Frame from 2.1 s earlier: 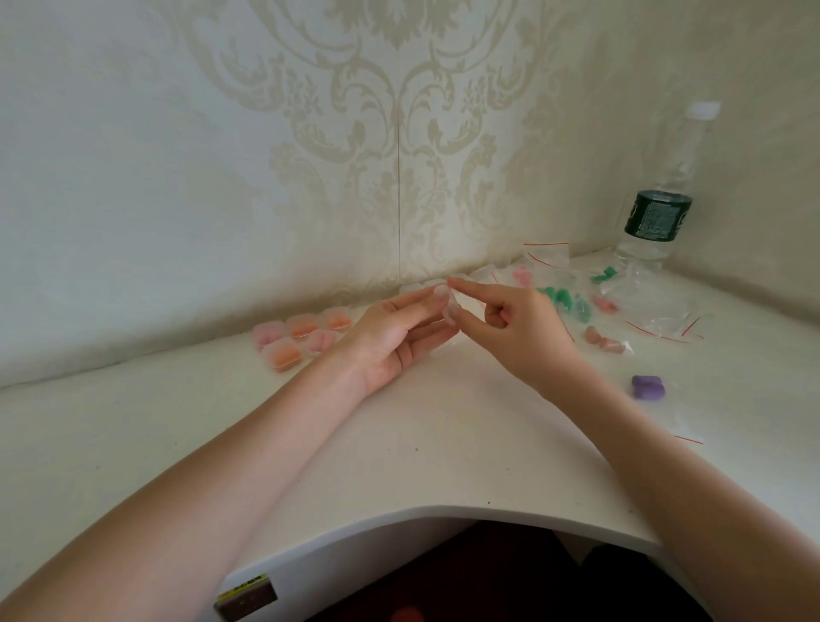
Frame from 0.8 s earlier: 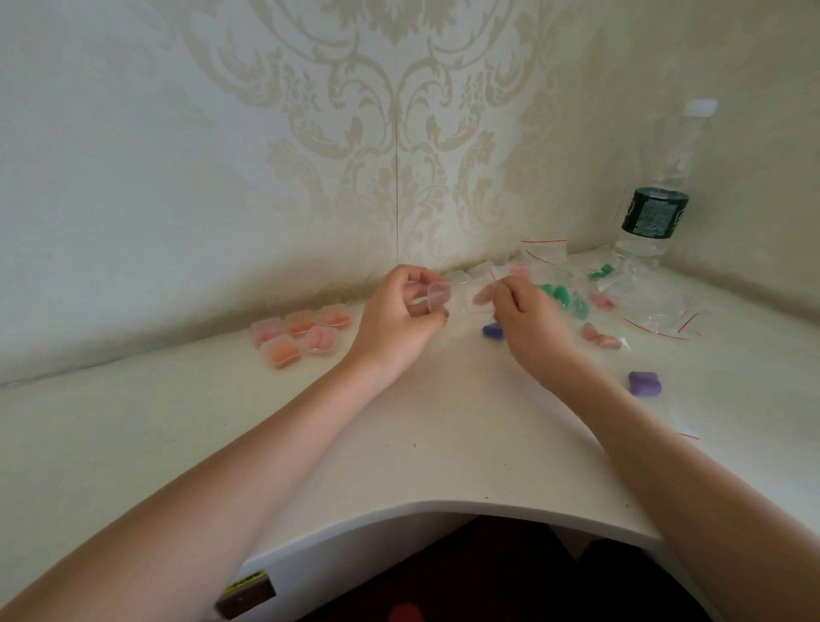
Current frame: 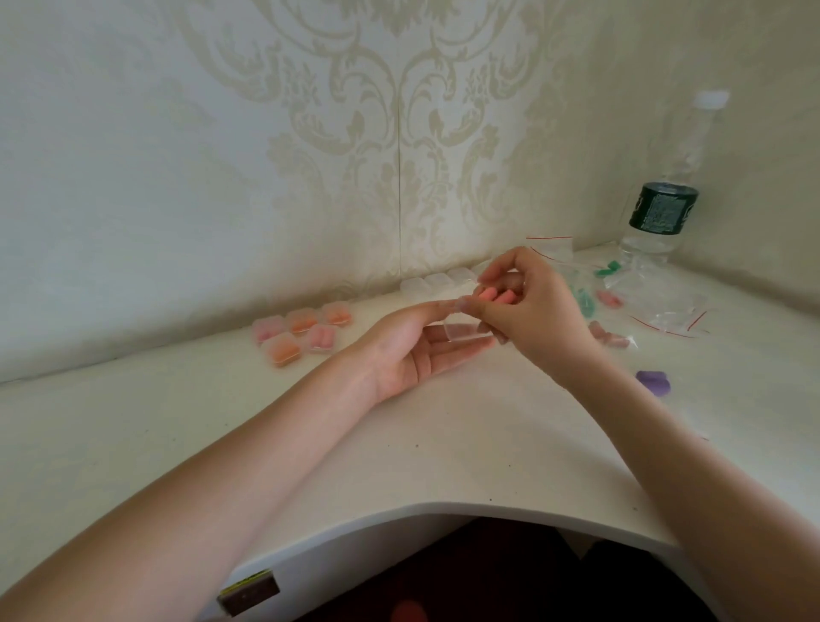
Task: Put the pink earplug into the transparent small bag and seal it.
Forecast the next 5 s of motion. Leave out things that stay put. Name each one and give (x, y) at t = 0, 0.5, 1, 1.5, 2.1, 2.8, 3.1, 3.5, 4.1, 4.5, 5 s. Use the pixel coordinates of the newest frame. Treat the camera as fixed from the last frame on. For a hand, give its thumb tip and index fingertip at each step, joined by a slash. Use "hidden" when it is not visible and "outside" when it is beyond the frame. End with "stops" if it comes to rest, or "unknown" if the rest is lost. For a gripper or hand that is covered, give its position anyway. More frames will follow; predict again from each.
small clear plastic case: (464, 326) (466, 326) (464, 326) (455, 318) (455, 319) (452, 316) (454, 313) (455, 309) (462, 301) (420, 302) (373, 305)
pair of pink earplugs: (497, 296) (480, 301) (458, 316) (451, 312) (465, 310) (451, 313) (452, 313) (455, 315) (460, 302) (419, 304) (372, 306)
left hand: (461, 314)/(481, 313) (462, 315)/(480, 310) (461, 323)/(478, 306) (462, 312)/(449, 300) (448, 323)/(462, 306) (456, 318)/(460, 295) (448, 316)/(448, 295) (430, 305)/(441, 297) (469, 305)/(465, 286) (336, 293)/(346, 284) (324, 299)/(331, 293)
right hand: (455, 300)/(478, 280) (480, 302)/(456, 285) (453, 315)/(463, 309) (485, 278)/(492, 276) (454, 316)/(478, 302) (455, 313)/(463, 303) (451, 306)/(482, 277) (449, 322)/(462, 265) (458, 294)/(461, 287) (476, 309)/(468, 284) (478, 323)/(467, 298)

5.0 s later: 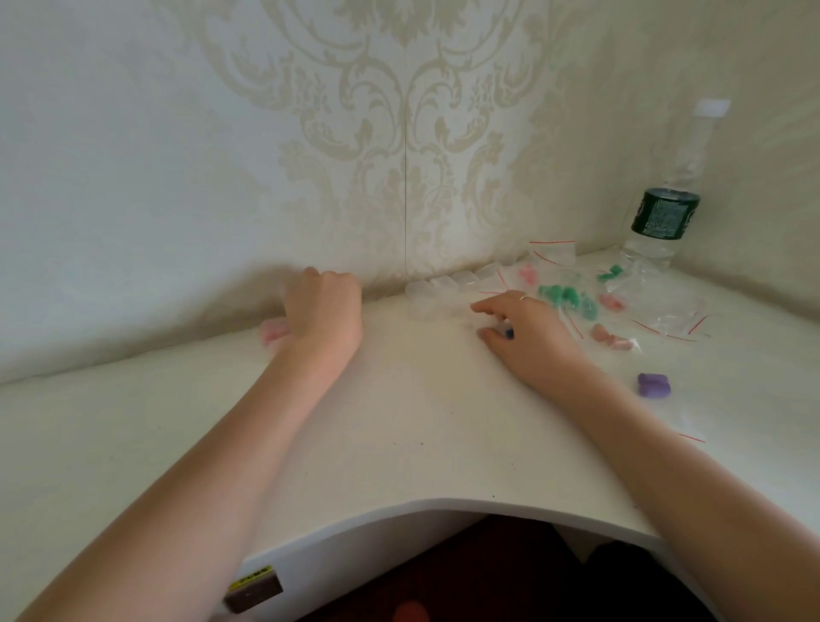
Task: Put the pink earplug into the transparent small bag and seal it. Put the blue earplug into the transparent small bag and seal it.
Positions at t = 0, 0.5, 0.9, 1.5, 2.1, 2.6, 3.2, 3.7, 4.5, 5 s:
small clear plastic case: (379, 307) (337, 308) stops
pair of pink earplugs: (378, 308) (337, 309) stops
pair of blue earplugs: (509, 331) (509, 331) (509, 331) hidden hidden (482, 313) (530, 311) (510, 298) (458, 283) hidden
clear zip bag with red strip: (500, 324) (500, 324) (500, 324) hidden hidden (496, 307) (531, 314) (511, 309) (491, 286) (483, 305)
empty clear zip bag with red strip: hidden (492, 306) (473, 323) (678, 222) (668, 266) (660, 303) (700, 306) (693, 302) stops
left hand: (331, 301)/(338, 295) (471, 350)/(481, 326) (444, 330)/(450, 333) (576, 326)/(591, 300) (529, 333)/(535, 308) (465, 311)/(475, 317) (521, 311)/(523, 313) (481, 304)/(494, 289) (434, 284)/(425, 279) (481, 292)/(474, 306)
right hand: (482, 326)/(471, 301) (511, 318)/(509, 297) (461, 340)/(449, 311) (698, 250)/(691, 229) (614, 280)/(603, 278) (504, 297)/(495, 279) (630, 310)/(638, 287) (503, 268)/(492, 267) (510, 290)/(505, 294) (472, 314)/(498, 315)

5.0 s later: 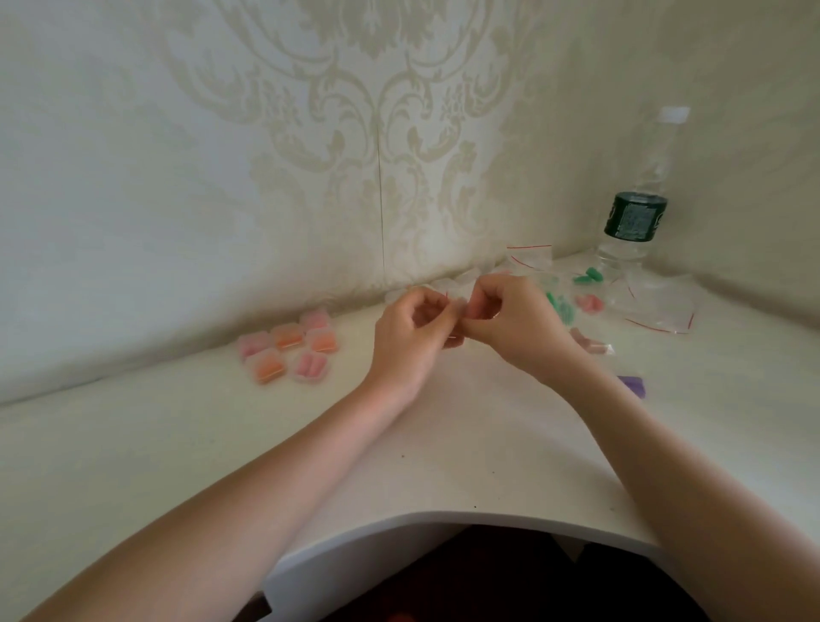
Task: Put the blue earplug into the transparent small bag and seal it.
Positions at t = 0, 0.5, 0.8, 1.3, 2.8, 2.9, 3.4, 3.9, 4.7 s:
clear zip bag with red strip: (456, 315) (458, 324) (453, 333) (451, 318) (468, 301) (467, 303) (453, 310) (461, 300) (459, 304)
left hand: (458, 300)/(451, 314) (447, 303)/(455, 314) (441, 308)/(447, 315) (442, 307)/(445, 313) (427, 292)/(440, 296) (429, 298)/(439, 297) (433, 301)/(422, 298) (432, 294)/(426, 294) (435, 306)/(429, 303)
right hand: (450, 322)/(475, 323) (451, 304)/(461, 318) (451, 321)/(464, 336) (457, 307)/(476, 321) (481, 322)/(453, 290) (480, 317)/(450, 291) (447, 321)/(431, 302) (454, 298)/(443, 299) (441, 313)/(452, 309)

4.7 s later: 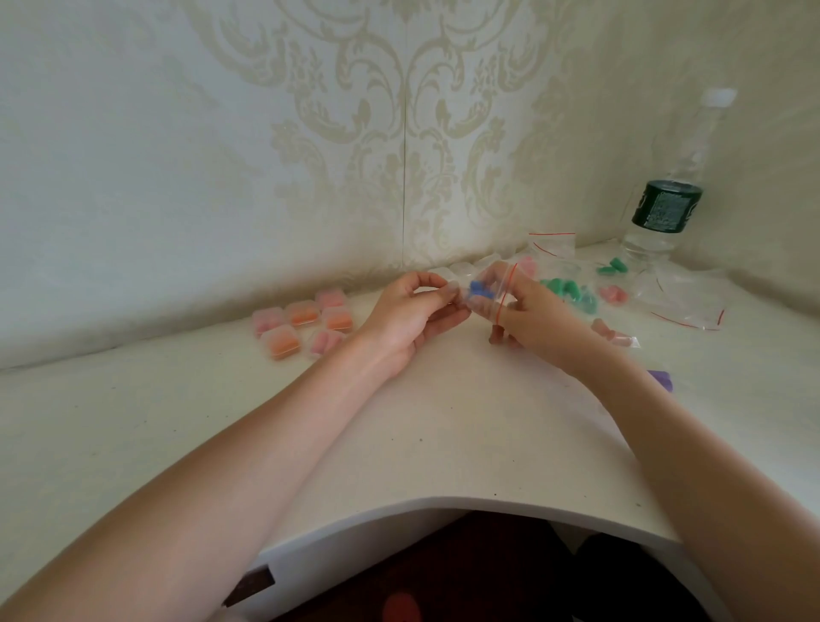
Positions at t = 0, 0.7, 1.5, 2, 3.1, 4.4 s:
pair of blue earplugs: (480, 290) (466, 297) (500, 262) (481, 286) (503, 304) (498, 298)
small clear plastic case: hidden hidden hidden (430, 293) (462, 290) (464, 288)
left hand: (456, 289)/(450, 286) (438, 302)/(428, 284) (424, 292)/(446, 291) (436, 286)/(433, 285) (461, 307)/(467, 254) (462, 273)/(477, 272)
right hand: (463, 296)/(473, 293) (455, 297)/(465, 301) (495, 263)/(501, 266) (472, 288)/(483, 290) (455, 294)/(462, 302) (461, 277)/(468, 284)

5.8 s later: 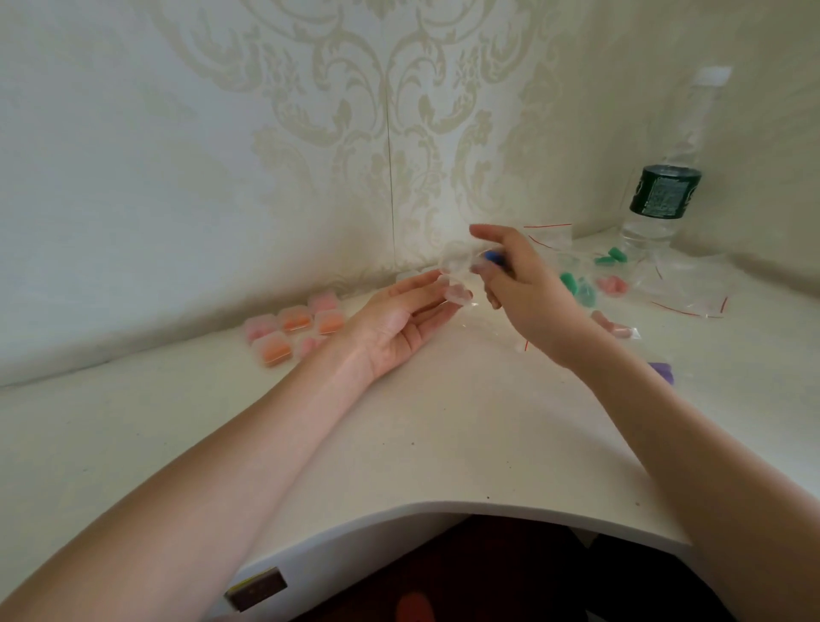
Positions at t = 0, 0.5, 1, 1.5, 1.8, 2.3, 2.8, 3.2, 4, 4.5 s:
pair of blue earplugs: (493, 259) (465, 286) (460, 308) (455, 300) (457, 300) (455, 293) (463, 294) (470, 289) (447, 279) (365, 311)
small clear plastic case: (457, 280) (460, 283) (461, 301) (455, 296) (457, 296) (456, 292) (463, 289) (470, 285) (448, 275) (367, 311)
left hand: (449, 283)/(451, 275) (451, 278)/(460, 273) (458, 290)/(472, 284) (448, 295)/(463, 289) (456, 298)/(467, 285) (463, 307)/(467, 290) (458, 299)/(471, 286) (461, 280)/(460, 262) (444, 290)/(448, 275) (338, 299)/(376, 302)
right hand: (484, 264)/(467, 235) (465, 281)/(469, 266) (459, 296)/(460, 286) (457, 280)/(463, 285) (461, 282)/(463, 286) (458, 279)/(480, 249) (455, 306)/(458, 255) (467, 276)/(469, 279) (466, 270)/(470, 275) (472, 331)/(469, 311)

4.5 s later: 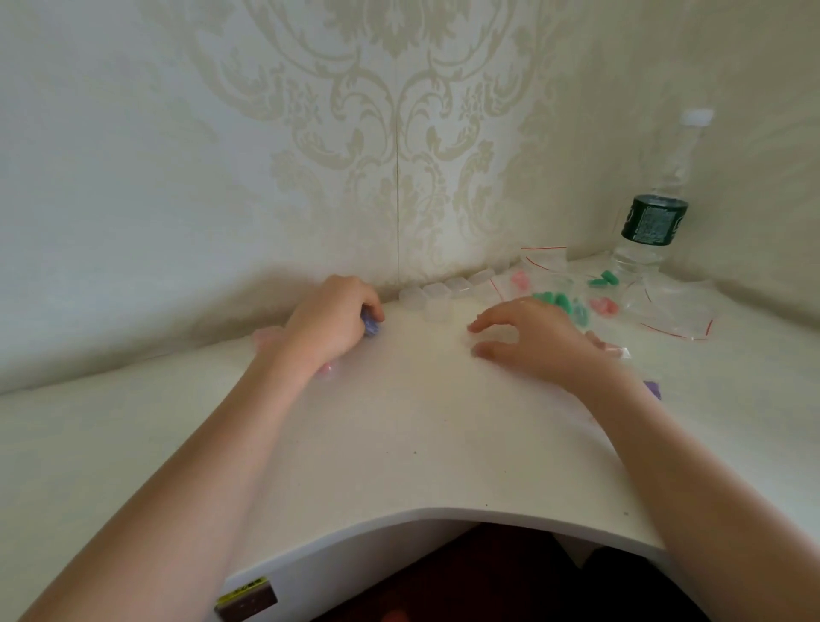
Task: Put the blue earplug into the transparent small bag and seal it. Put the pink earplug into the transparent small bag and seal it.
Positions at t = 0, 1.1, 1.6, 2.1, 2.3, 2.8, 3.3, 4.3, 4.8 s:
clear zip bag with red strip: (493, 336) (682, 288) (681, 309) stops
small clear plastic case: (437, 309) (437, 309) (438, 306) (446, 328) (445, 334) (445, 305) (444, 315) (448, 313) (449, 334)
left hand: (344, 313)/(380, 317) (547, 303)/(569, 298) (444, 315)/(428, 294) (449, 336)/(437, 318) (453, 335)/(436, 315) (458, 320)/(445, 288) (453, 321)/(447, 294) (453, 326)/(449, 282) (452, 338)/(460, 306)
right hand: (472, 347)/(469, 327) (681, 271)/(685, 269) (529, 276)/(517, 268) (459, 327)/(445, 306) (458, 339)/(440, 315) (446, 303)/(441, 293) (450, 305)/(430, 308) (448, 304)/(447, 285) (522, 323)/(529, 305)

